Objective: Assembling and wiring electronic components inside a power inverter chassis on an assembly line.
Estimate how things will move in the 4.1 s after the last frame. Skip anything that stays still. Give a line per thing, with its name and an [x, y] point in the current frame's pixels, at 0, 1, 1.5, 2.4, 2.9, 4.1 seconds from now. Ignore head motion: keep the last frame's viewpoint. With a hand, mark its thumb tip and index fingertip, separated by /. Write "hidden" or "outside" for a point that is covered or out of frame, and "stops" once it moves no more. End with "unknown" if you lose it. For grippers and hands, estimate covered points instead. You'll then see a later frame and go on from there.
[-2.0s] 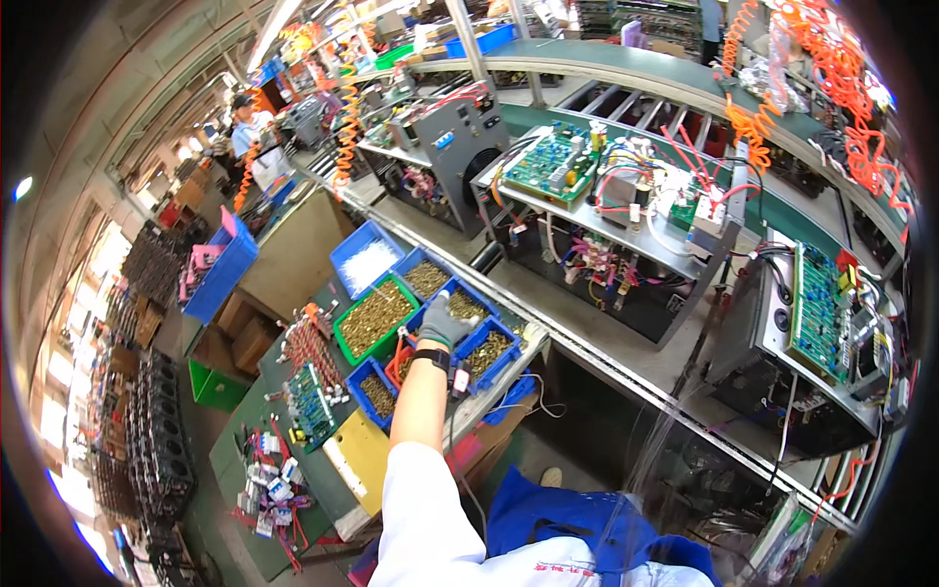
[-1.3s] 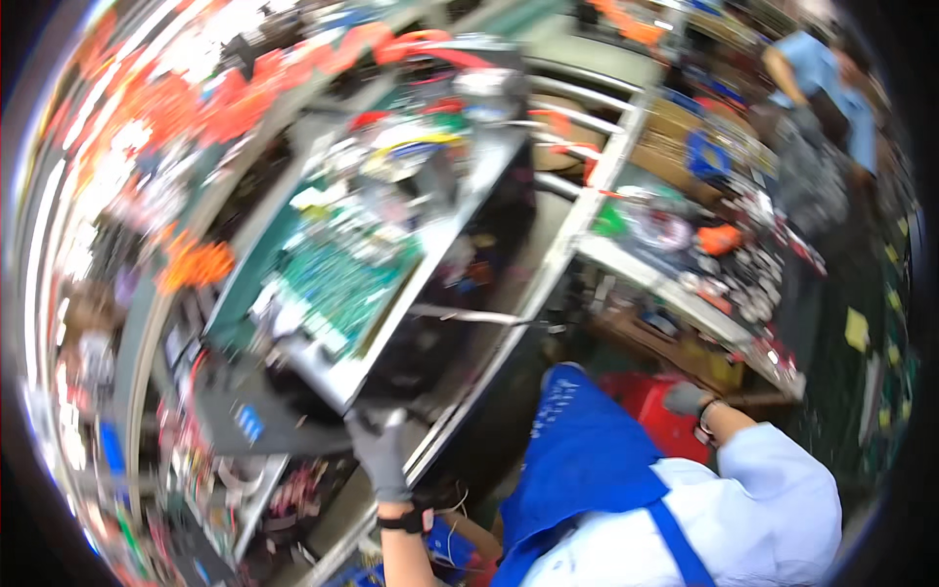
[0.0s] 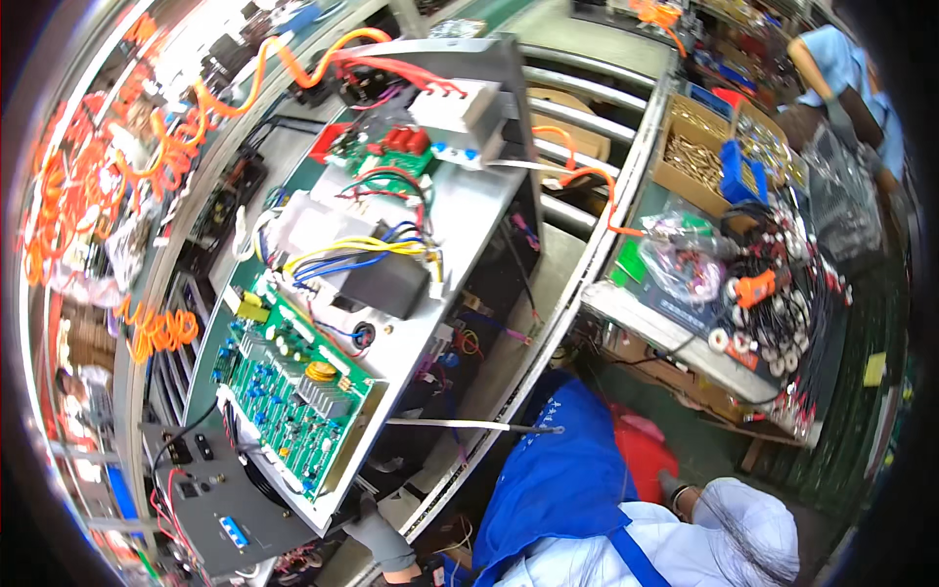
inverter chassis with green circuit board: [384, 286] [381, 286] [353, 312] [351, 325] [362, 356] [358, 376]
left hand: [362, 496]/[342, 487] [378, 476]/[363, 472] [344, 473]/[320, 474] [345, 493]/[325, 490] [353, 497]/[339, 496] [399, 463]/[416, 462]
right hand: [668, 466]/[670, 481] [523, 219]/[499, 201] [534, 200]/[523, 191] [489, 311]/[487, 306] [488, 263]/[487, 289] [483, 480]/[468, 479]

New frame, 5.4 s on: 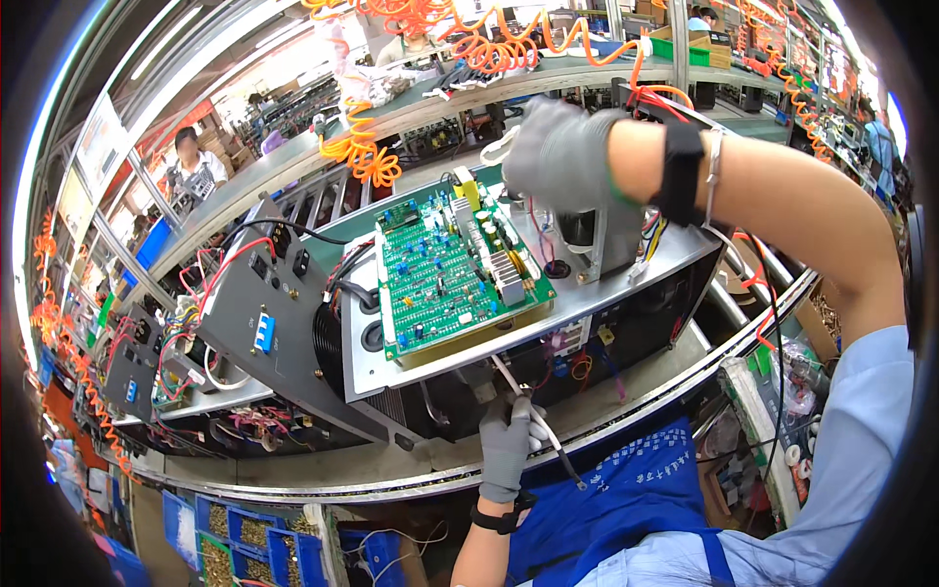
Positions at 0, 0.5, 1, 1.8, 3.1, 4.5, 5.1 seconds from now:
left hand: [523, 398]/[532, 407] [526, 393]/[534, 400] [521, 398]/[529, 407] [530, 386]/[540, 391] [477, 405]/[473, 396] [574, 442]/[572, 428] [603, 415]/[617, 393]
right hand: [552, 194]/[547, 180] [513, 88]/[529, 107] [577, 46]/[570, 29] [607, 469]/[595, 435] [528, 389]/[518, 379] unknown

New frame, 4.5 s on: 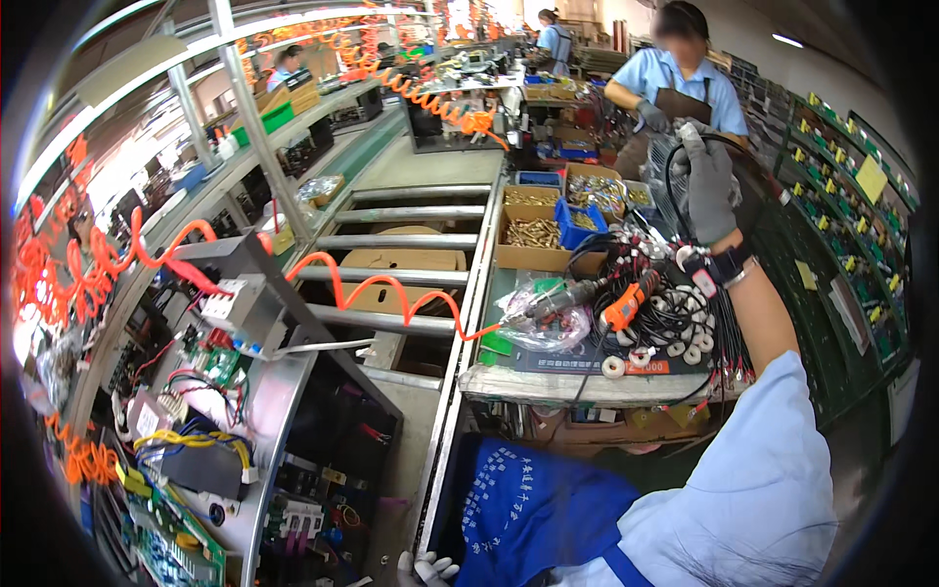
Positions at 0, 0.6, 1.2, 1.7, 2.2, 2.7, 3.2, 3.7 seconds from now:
black cable with white ring sensor: [675, 169] [404, 458] [329, 457] [307, 515] [327, 537] [399, 582] outside [402, 575]
left hand: [418, 562]/[407, 551] [402, 540]/[394, 513] [412, 545]/[417, 518] [408, 571]/[402, 542] outside/[359, 580] outside/[333, 583] outside/[331, 584] outside
right hand: [694, 132]/[685, 136] [388, 489]/[373, 475] [296, 503]/[286, 496] [275, 576]/[265, 565] outside/[272, 578] [392, 546]/[376, 541] [405, 553]/[419, 554] [378, 529]/[377, 526]

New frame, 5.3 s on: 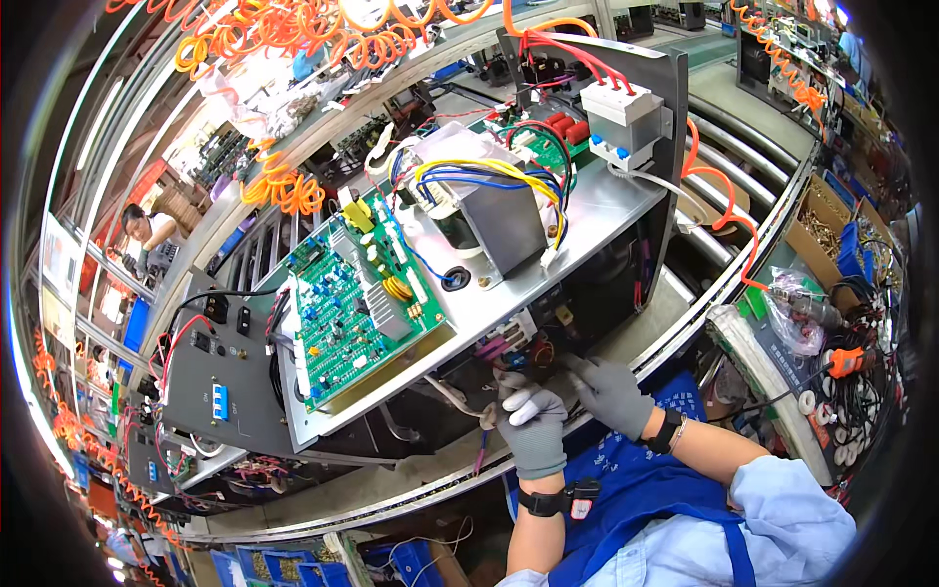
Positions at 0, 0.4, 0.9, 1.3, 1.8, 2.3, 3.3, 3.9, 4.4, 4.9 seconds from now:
black cable with white ring sensor: [514, 399] [509, 401] [508, 399] [505, 390] [506, 391] [519, 421] [488, 328] [503, 340] [509, 317] [369, 419]
left hand: [495, 385]/[497, 377] [488, 369]/[485, 375] [488, 359]/[487, 375] [504, 352]/[507, 355] [511, 344]/[513, 346] [481, 445]/[478, 426] [520, 365]/[531, 367] [502, 364]/[523, 365] [506, 362]/[521, 358] [500, 405]/[489, 387]
right hand: [570, 380]/[562, 355] [563, 383]/[554, 356] [562, 372]/[553, 346] [513, 358]/[501, 333] [506, 353]/[497, 331] [496, 356]/[505, 345] [478, 348]/[478, 301] [495, 428]/[510, 387] [460, 465]/[446, 280] [318, 317]/[332, 295]

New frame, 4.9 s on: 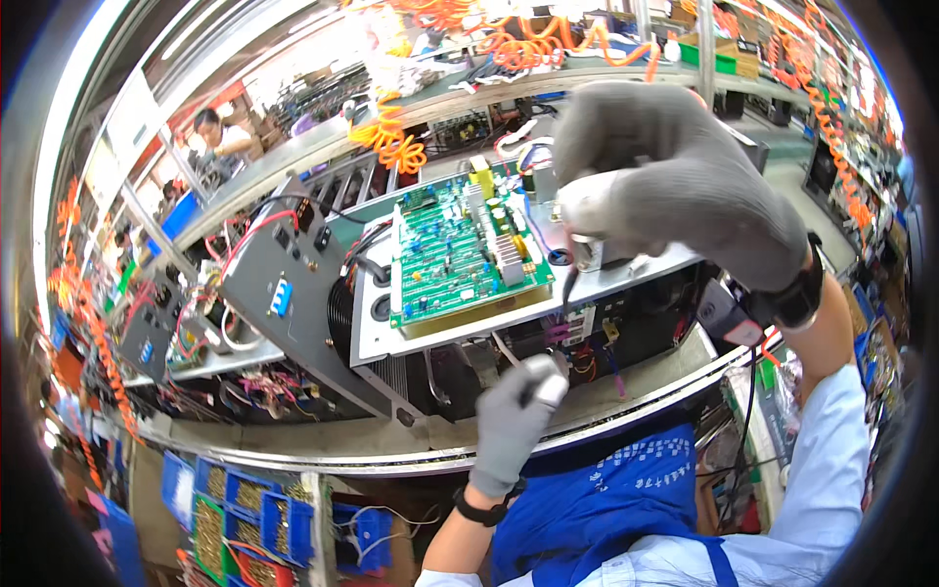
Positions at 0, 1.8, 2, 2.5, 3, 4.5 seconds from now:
black cable with white ring sensor: [566, 291] [584, 344] [588, 348] [590, 345] [588, 315] [556, 236]
left hand: [559, 378]/[551, 362] [553, 319]/[562, 324] [546, 318]/[558, 313] [559, 316]/[563, 312] [540, 384]/[537, 381] [577, 341]/[564, 335]
right hand: [578, 202]/[581, 197] [536, 253]/[520, 234] [545, 256]/[524, 235] [564, 256]/[551, 229] [574, 231]/[560, 219] [531, 190]/[535, 187]

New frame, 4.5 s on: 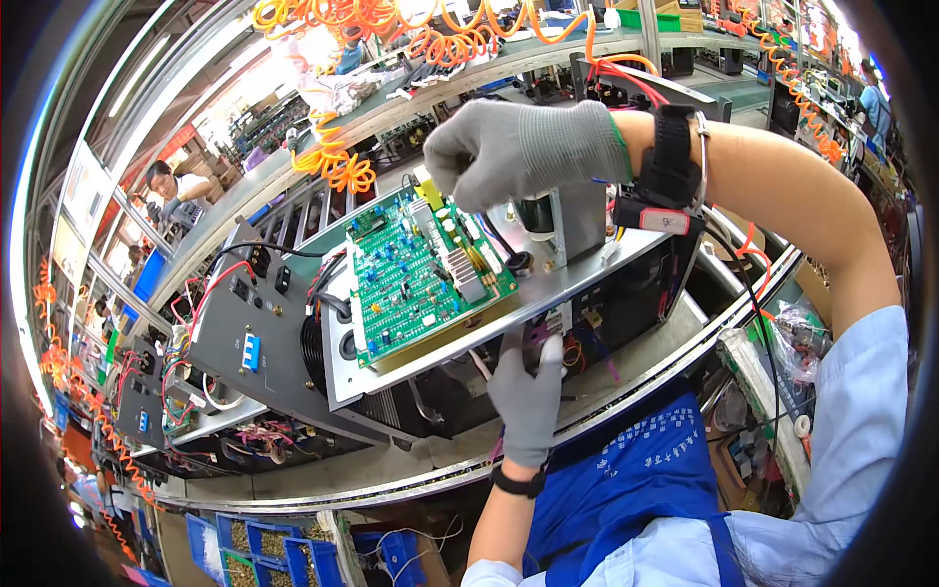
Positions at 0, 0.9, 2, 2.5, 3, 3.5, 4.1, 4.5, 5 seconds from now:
black cable with white ring sensor: [502, 247] [486, 228] [502, 234] [502, 234] [502, 234] [502, 234] [502, 234] hidden hidden
pneumatic screwdriver: hidden hidden [809, 341] [809, 341] [809, 341] [809, 341] [809, 341] [799, 342] [805, 310]
left hand: [553, 341]/[539, 336] [514, 330]/[513, 328] [528, 397]/[524, 384] [553, 424]/[556, 425] [536, 446]/[533, 434] [539, 448]/[538, 436] [560, 439]/[557, 428] [644, 424]/[640, 414] [788, 389]/[797, 356]
right hand: [467, 201]/[471, 196] [445, 97]/[435, 95] [567, 364]/[556, 361] [627, 368]/[626, 355] [664, 293]/[694, 257] [652, 277]/[654, 270] [691, 315]/[696, 298] [809, 360]/[807, 337] [802, 335]/[805, 304]

